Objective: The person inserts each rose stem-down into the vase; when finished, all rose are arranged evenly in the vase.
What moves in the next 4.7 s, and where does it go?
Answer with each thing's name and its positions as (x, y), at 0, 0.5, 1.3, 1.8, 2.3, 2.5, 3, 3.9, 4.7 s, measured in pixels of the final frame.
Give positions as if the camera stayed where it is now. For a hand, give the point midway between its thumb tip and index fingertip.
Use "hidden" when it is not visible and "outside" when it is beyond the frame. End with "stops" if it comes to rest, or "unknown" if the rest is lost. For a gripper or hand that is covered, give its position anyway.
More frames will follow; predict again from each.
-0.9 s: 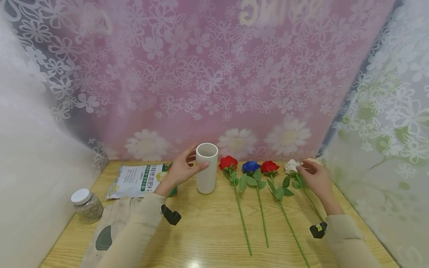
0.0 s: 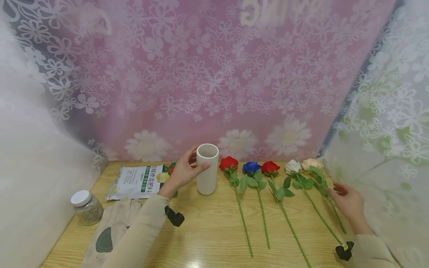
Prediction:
peach rose: (322, 184) (322, 184) (323, 183) (323, 182) (318, 165) (314, 160) (291, 148) (268, 122) (257, 118)
right hand: (334, 186) (336, 190) (334, 196) (333, 195) (321, 178) (315, 172) (291, 160) (261, 136) (245, 126)

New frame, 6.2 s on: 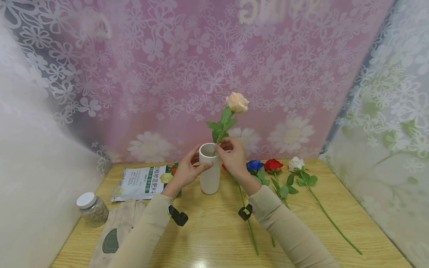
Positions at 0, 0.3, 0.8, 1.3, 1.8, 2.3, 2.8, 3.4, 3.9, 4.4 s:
peach rose: (223, 127) (221, 129) (211, 141) stops
right hand: (222, 144) (220, 144) (223, 145) (246, 144) (274, 147) (303, 157) (315, 168) (321, 181) (318, 187) (317, 187)

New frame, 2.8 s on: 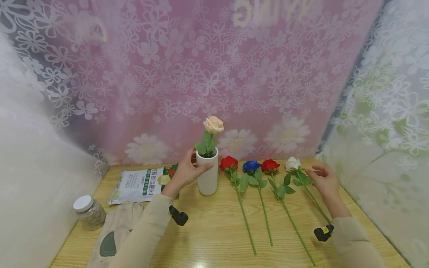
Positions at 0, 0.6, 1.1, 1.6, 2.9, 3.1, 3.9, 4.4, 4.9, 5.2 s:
white rose: (304, 185) (304, 185) (304, 185) (304, 185) (295, 156) (293, 155) (281, 136) (274, 129) (262, 126) (252, 125)
right hand: (311, 167) (316, 180) (315, 186) (314, 186) (298, 155) (296, 152) (283, 137) (275, 130) (260, 129) (250, 130)

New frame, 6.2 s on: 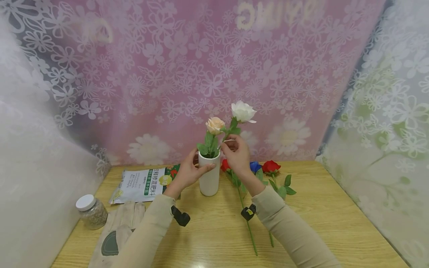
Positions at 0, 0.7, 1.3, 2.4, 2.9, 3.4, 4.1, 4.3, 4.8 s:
white rose: (229, 132) (213, 137) (207, 134) (226, 142) stops
right hand: (227, 141) (214, 144) (208, 142) (251, 156) (275, 164) (285, 175) (287, 190) (286, 191) (284, 194)

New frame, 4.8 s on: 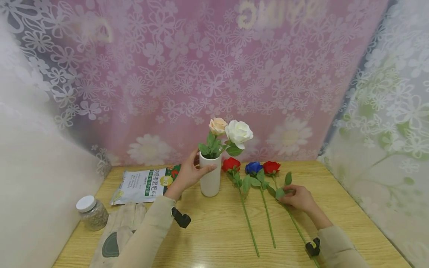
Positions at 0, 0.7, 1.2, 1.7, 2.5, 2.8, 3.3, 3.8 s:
red rose: (281, 196) (284, 194) (287, 179) (286, 168) (284, 148) (285, 139) (282, 133) (272, 129)
right hand: (285, 194) (290, 193) (291, 178) (289, 166) (285, 147) (285, 139) (282, 132) (270, 129)

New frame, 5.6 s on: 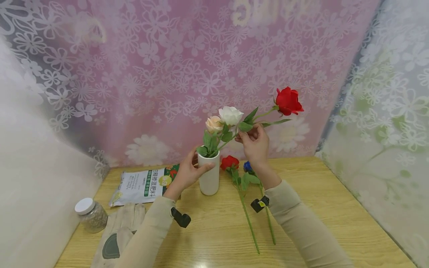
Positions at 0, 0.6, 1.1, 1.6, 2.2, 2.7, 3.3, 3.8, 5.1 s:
red rose: (247, 125) (235, 127) (230, 131) (227, 130) (228, 133) (227, 131) (225, 130) (223, 131) (228, 134)
right hand: (245, 129) (230, 139) (224, 145) (223, 149) (225, 149) (222, 143) (224, 143) (225, 148) (254, 160)

